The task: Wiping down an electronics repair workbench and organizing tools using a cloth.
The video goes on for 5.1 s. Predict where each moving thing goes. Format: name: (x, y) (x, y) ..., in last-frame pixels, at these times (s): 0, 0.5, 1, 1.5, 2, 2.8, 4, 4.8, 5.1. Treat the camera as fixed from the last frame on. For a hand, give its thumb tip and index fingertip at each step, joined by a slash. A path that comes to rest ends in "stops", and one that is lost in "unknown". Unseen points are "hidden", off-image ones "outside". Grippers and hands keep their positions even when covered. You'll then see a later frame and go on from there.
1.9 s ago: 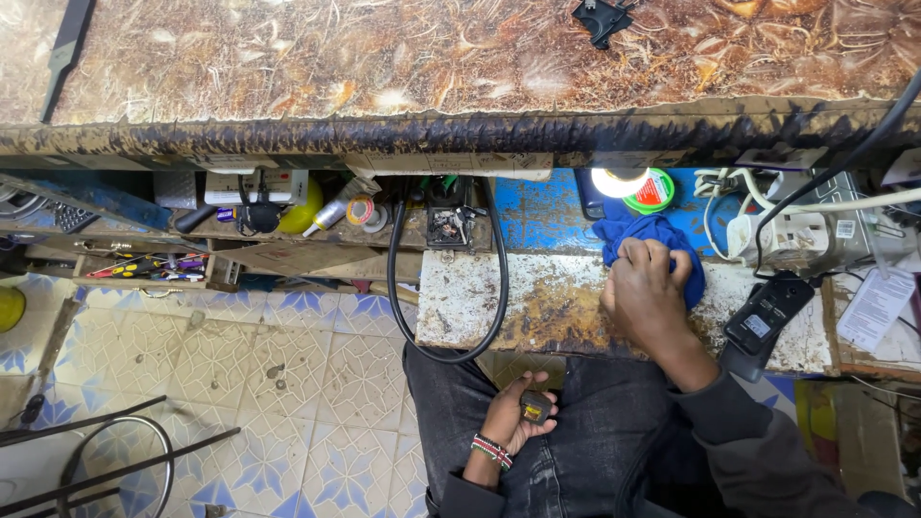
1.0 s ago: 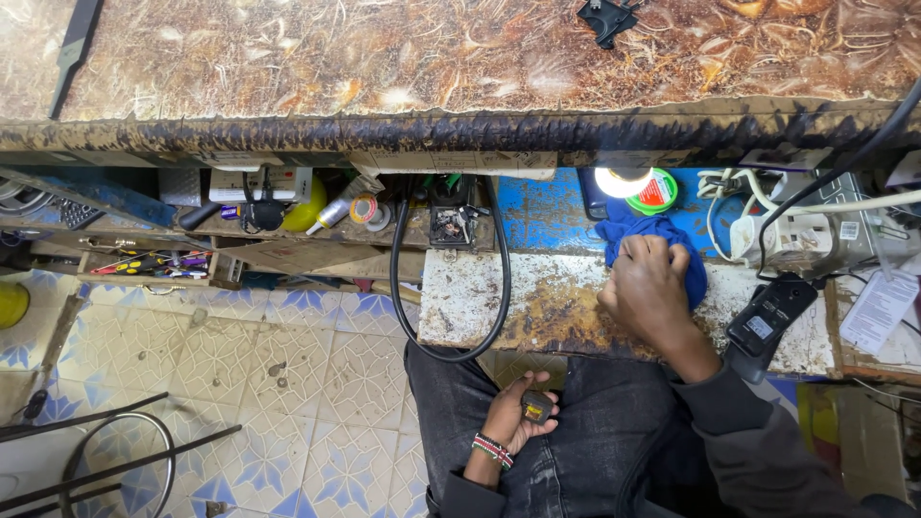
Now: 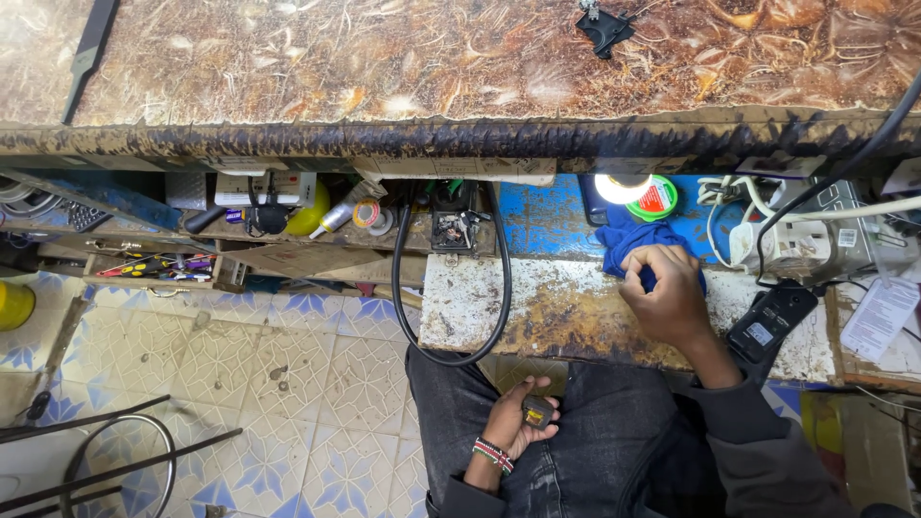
right hand: (633, 278)/(634, 284) (631, 276)/(637, 277) (623, 276)/(625, 275) (623, 276)/(622, 272) (625, 275)/(622, 269) (621, 270)/(619, 266) stops

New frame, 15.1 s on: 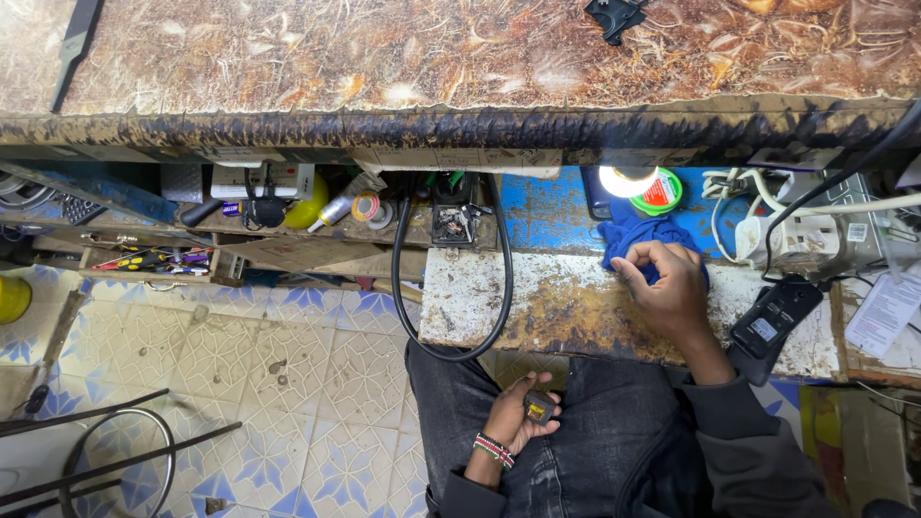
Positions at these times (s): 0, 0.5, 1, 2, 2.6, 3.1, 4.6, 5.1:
right hand: (617, 264)/(630, 272) (615, 266)/(632, 275) (617, 265)/(634, 276) (615, 268)/(633, 278) (610, 266)/(627, 275) (614, 270)/(622, 269) outside unknown

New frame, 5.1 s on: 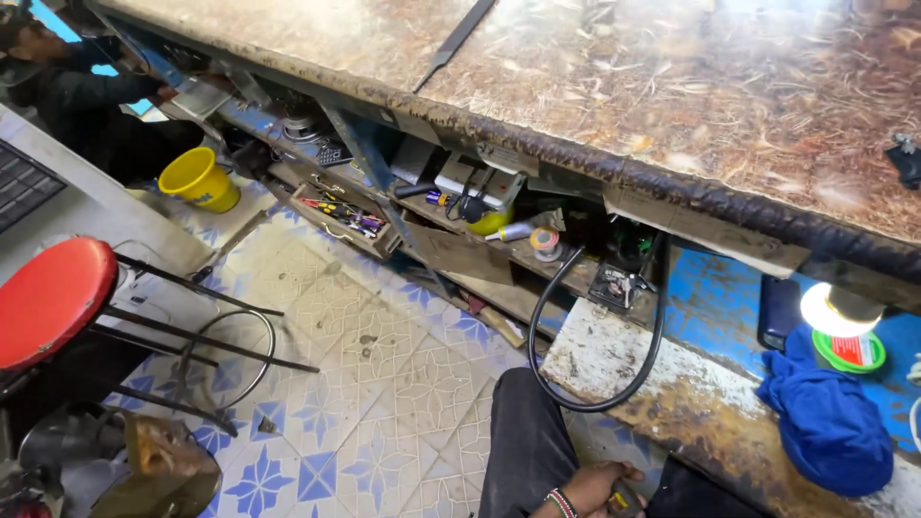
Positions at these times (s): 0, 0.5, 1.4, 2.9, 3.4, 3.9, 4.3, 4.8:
blue cloth: (827, 420) (827, 420) (827, 420) (732, 377) stops
left hand: (630, 459)/(645, 476) (624, 460)/(636, 477) (631, 465)/(655, 509) (631, 464)/(641, 472) stops

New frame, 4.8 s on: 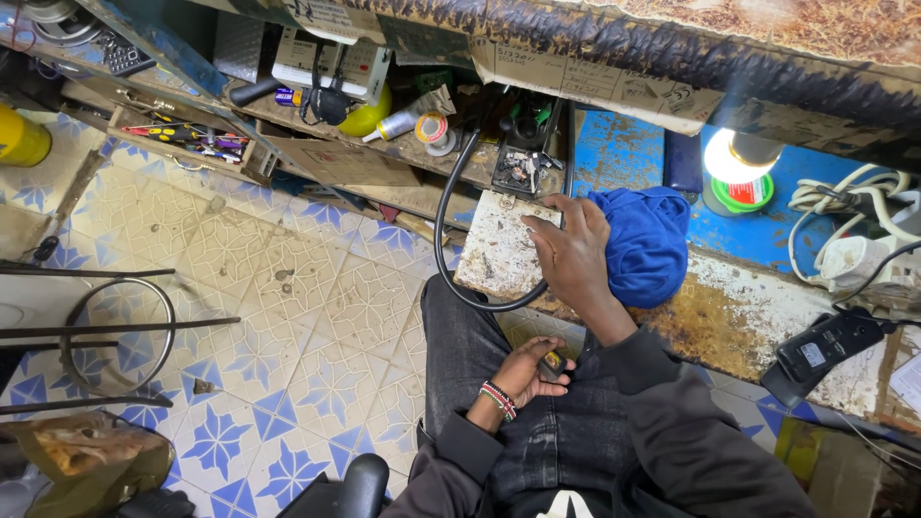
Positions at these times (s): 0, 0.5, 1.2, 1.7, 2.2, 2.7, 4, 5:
tiny silver metal part: hidden hidden (571, 359) (639, 433) (636, 446) (636, 448) hidden (618, 441)
right hand: (531, 235)/(523, 227) (530, 233)/(533, 233) (581, 355)/(579, 333) (636, 444)/(644, 418) (632, 451)/(641, 431) (638, 459)/(635, 431) (644, 449)/(618, 422) (619, 451)/(624, 425)

